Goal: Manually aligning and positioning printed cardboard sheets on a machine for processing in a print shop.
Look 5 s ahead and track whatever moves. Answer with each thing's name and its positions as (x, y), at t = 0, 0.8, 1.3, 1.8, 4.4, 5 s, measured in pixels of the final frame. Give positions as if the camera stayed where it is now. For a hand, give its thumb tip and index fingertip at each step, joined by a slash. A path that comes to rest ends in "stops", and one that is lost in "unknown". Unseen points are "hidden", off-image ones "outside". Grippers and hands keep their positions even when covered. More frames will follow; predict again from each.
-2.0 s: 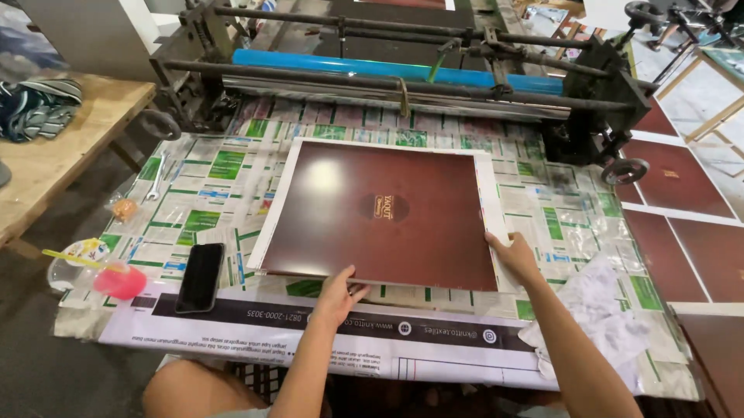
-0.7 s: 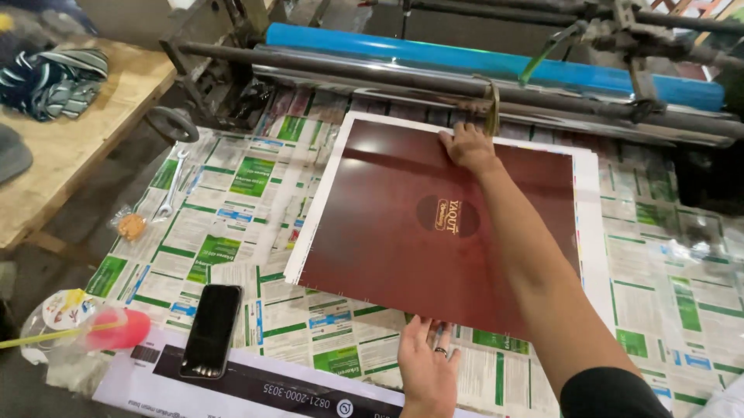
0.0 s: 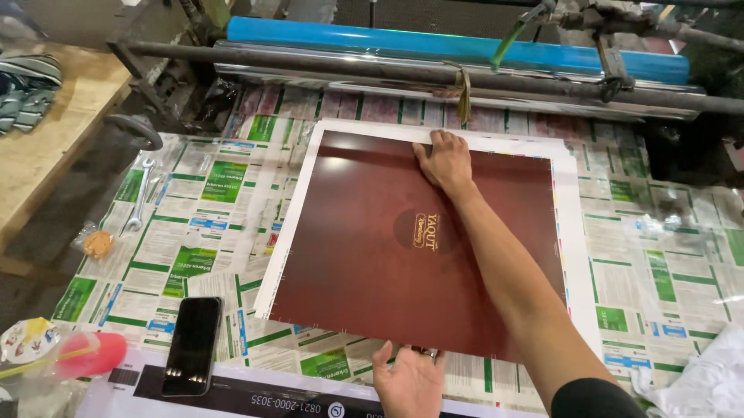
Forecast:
stack of maroon printed sheets: (423, 232) (424, 226) (417, 230) (413, 244) (422, 279) (426, 282)
left hand: (385, 343)/(415, 312) (404, 299)/(432, 291) (376, 343)/(412, 307) (352, 355)/(415, 311) unknown
right hand: (414, 144)/(433, 137) (411, 135)/(428, 123) (403, 138)/(428, 117) (400, 153)/(427, 124) (398, 190)/(413, 162) (398, 192)/(421, 161)

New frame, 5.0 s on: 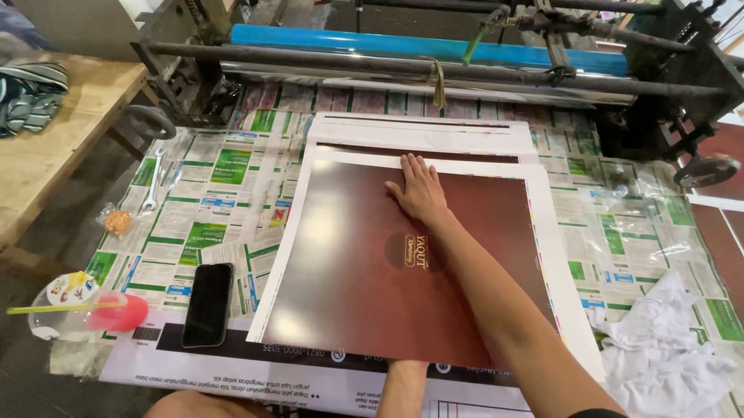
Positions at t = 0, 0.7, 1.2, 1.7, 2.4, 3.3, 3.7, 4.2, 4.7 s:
stack of maroon printed sheets: (414, 250) (421, 336) (413, 410) stops
maroon printed sheet: hidden (426, 378) (435, 356) (425, 215) (422, 132) (417, 48) stops
maroon printed sheet: hidden hidden hidden hidden (418, 245) (419, 246) (419, 226) (417, 196) (422, 150)
left hand: (401, 305)/(419, 286) (392, 400)/(408, 394) (392, 399)/(379, 355) (391, 391)/(382, 352) (384, 379)/(382, 345) (383, 400)/(377, 364) (380, 387)/(378, 355) stops
right hand: (386, 182)/(405, 153) (430, 385)/(418, 341) (424, 355)/(425, 318) (415, 277)/(430, 237) (411, 217)/(430, 184) (439, 348)/(435, 318) (409, 324)/(429, 283) (394, 312)/(414, 267) (399, 246)/(417, 208)

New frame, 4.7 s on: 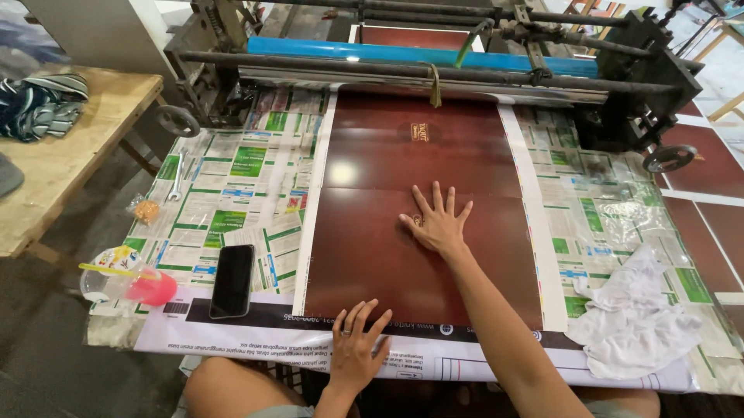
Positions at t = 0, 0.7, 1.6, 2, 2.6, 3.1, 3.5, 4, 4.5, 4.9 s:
maroon printed sheet: (420, 132) (429, 24) stops
maroon printed sheet: hidden (419, 228) (424, 207) (420, 180) (421, 128) (421, 104) (428, 102) stops
maroon printed sheet: hidden hidden hidden hidden hidden (421, 227) (421, 227) (432, 208) (427, 183) (423, 145)
left hand: (389, 338)/(388, 311) (379, 327)/(379, 303) (395, 333)/(388, 303) (389, 322)/(380, 285) (390, 319)/(383, 288) (388, 319)/(381, 288) (389, 318)/(382, 288) (393, 329)/(383, 302) (389, 325)/(384, 300) (388, 326)/(384, 303)
right hand: (401, 219)/(416, 186) (402, 298)/(412, 258) (431, 305)/(436, 277) (413, 285)/(428, 247) (411, 213)/(428, 180) (408, 207)/(426, 175) (420, 325)/(432, 281) (462, 290)/(454, 271) (412, 291)/(428, 251) (412, 233)/(426, 198)

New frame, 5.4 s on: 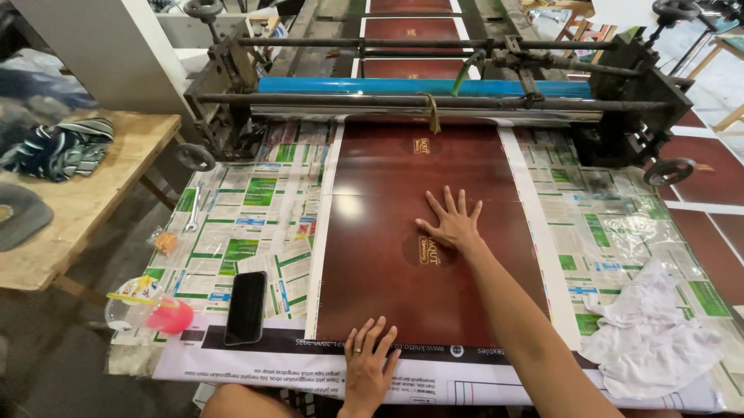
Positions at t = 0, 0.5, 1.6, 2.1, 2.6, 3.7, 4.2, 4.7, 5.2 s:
maroon printed sheet: (421, 146) (414, 59) (414, 59) (414, 59) (414, 59) (414, 59) (414, 59) hidden hidden
maroon printed sheet: (429, 251) (429, 251) (435, 234) (423, 170) (419, 143) (425, 48) stops
maroon printed sheet: hidden hidden hidden hidden (426, 250) (431, 232) (429, 202) (423, 161) (420, 133)
left hand: (396, 349)/(392, 326) (389, 342)/(378, 310) (389, 354)/(383, 328) (393, 356)/(384, 329) (391, 354)/(382, 328) (404, 361)/(393, 335) (399, 348)/(383, 305) stops
right hand: (416, 223)/(429, 191) (424, 352)/(434, 302) (423, 338)/(440, 297) (414, 252)/(430, 217) (410, 217)/(425, 187) (453, 324)/(444, 295) (425, 298)/(438, 262) (422, 239)/(434, 206) (416, 218)/(430, 188)

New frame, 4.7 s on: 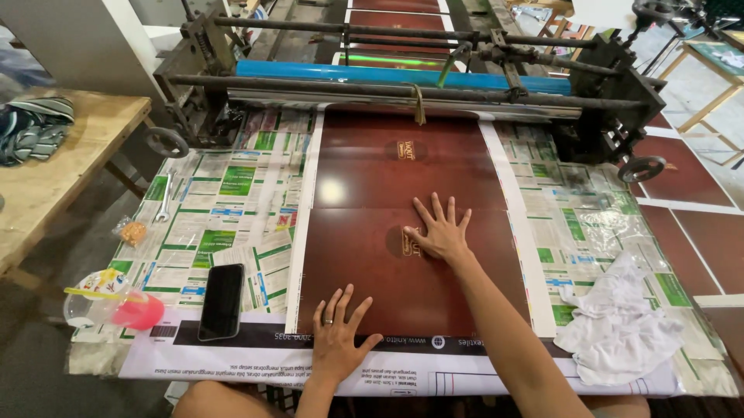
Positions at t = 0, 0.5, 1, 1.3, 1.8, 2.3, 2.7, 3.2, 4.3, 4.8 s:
maroon printed sheet: (406, 151) (403, 122) (393, 27) (393, 27) (393, 27) (393, 27) (393, 27) (393, 27) (393, 27) hidden
maroon printed sheet: hidden (411, 239) (411, 239) (410, 238) (411, 217) (412, 179) (408, 147) (410, 134) (399, 54) (399, 54)
maroon printed sheet: hidden hidden hidden hidden hidden hidden hidden (414, 244) (421, 221) (413, 173)
left hand: (381, 335)/(369, 299) (379, 334)/(365, 298) (381, 332)/(371, 295) (383, 335)/(379, 309) (386, 347)/(379, 316) (381, 338)/(366, 300) (381, 337)/(367, 297) (381, 338)/(366, 297) (380, 347)/(372, 323) (377, 343)/(372, 321)
right hand: (405, 231)/(416, 198) (398, 210)/(413, 180) (411, 349)/(414, 303) (442, 308)/(422, 285) (407, 324)/(414, 286) (404, 271)/(417, 235) (401, 228)/(413, 194) (400, 210)/(414, 180) (417, 332)/(423, 298) (403, 269)/(415, 231)

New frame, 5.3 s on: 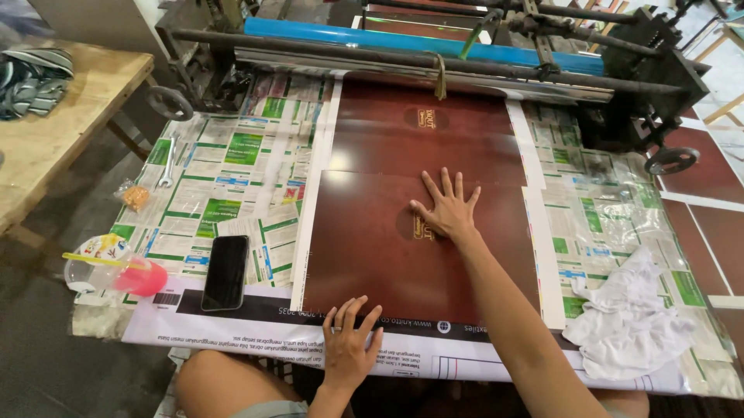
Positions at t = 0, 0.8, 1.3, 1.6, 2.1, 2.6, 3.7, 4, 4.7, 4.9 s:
maroon printed sheet: (427, 118) (433, 102) (433, 102) (433, 102) (433, 102) hidden hidden hidden hidden hidden
maroon printed sheet: (423, 226) (423, 226) (422, 227) (425, 230) (429, 217) (424, 192) (430, 100) stops
maroon printed sheet: hidden hidden hidden hidden hidden hidden (424, 227) (424, 227) (427, 204) (426, 188)
left hand: (379, 329)/(377, 306) (378, 318)/(373, 286) (370, 320)/(375, 291) (370, 319)/(376, 290) (386, 326)/(390, 305) (393, 333)/(391, 306) (388, 329)/(391, 306) (391, 323)/(386, 285) (391, 336)/(384, 307) (389, 334)/(384, 307)
right hand: (411, 205)/(425, 172) (421, 334)/(423, 294) (440, 326)/(426, 286) (457, 313)/(431, 289) (466, 282)/(449, 260) (408, 301)/(422, 260) (402, 250)/(419, 211) (423, 329)/(430, 284) (416, 317)/(425, 280) (412, 298)/(427, 258)

